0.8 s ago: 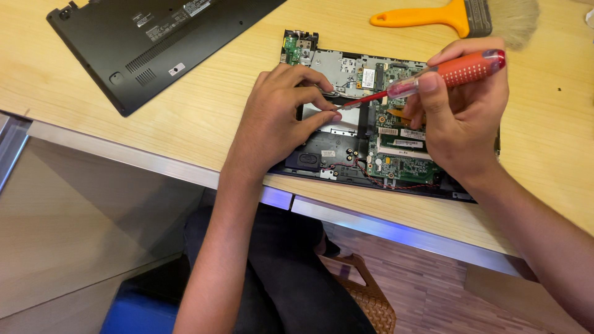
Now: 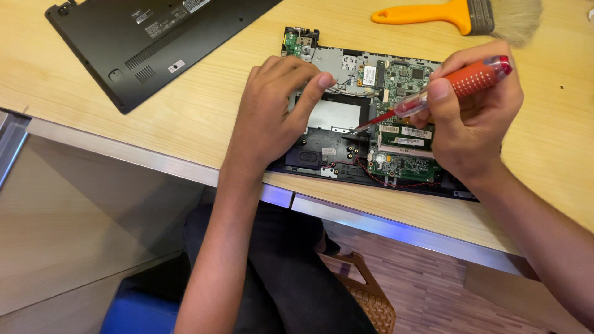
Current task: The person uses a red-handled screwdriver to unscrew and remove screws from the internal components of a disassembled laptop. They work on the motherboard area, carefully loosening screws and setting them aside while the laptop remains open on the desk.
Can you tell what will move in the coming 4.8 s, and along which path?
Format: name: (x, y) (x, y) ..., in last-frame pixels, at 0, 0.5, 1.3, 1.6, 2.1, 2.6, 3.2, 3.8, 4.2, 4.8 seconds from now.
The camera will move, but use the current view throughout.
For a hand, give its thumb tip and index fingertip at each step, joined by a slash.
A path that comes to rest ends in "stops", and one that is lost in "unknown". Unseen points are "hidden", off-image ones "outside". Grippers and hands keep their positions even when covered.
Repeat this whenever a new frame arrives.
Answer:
red-handled screwdriver: (451, 87) (467, 87) (443, 77) (441, 76) (443, 77) (443, 77) (444, 77) (440, 79) stops
left hand: (329, 82)/(327, 86) (326, 83)/(324, 90) (340, 108)/(340, 106) (339, 110)/(342, 105) (341, 108)/(338, 108) (340, 111)/(339, 109) (341, 114)/(338, 112) (343, 117)/(339, 114) (341, 113)/(338, 112) (340, 113)/(338, 113)
right hand: (438, 74)/(443, 76) (452, 74)/(453, 75) (458, 60)/(462, 55) (456, 61)/(459, 55) (461, 61)/(460, 57) (461, 61)/(457, 57) (466, 61)/(466, 55) (458, 64)/(458, 59) (461, 64)/(460, 58) (456, 65)/(455, 60)

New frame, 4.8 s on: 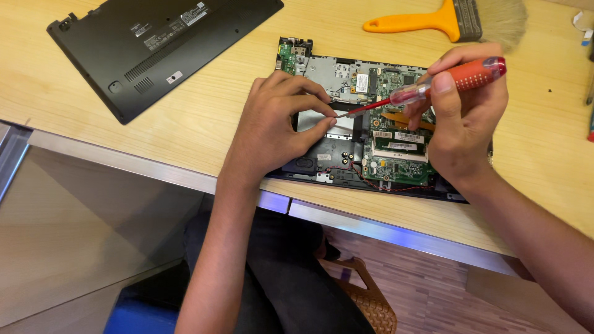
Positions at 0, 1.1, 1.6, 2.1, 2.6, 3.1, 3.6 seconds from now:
red-handled screwdriver: (426, 88) (425, 87) (439, 66) (447, 59) (455, 56) (476, 43) (475, 45)
left hand: (334, 120)/(332, 120) (335, 119)/(334, 117) (332, 108)/(332, 105) (329, 112)/(327, 112) (331, 99)/(328, 102) (329, 107)/(327, 108) (328, 107)/(326, 106)
right hand: (443, 73)/(443, 68) (439, 69)/(440, 64) (459, 45)/(454, 46) (470, 35)/(462, 52) (477, 33)/(484, 38) (509, 16)/(496, 25) (502, 18)/(493, 27)

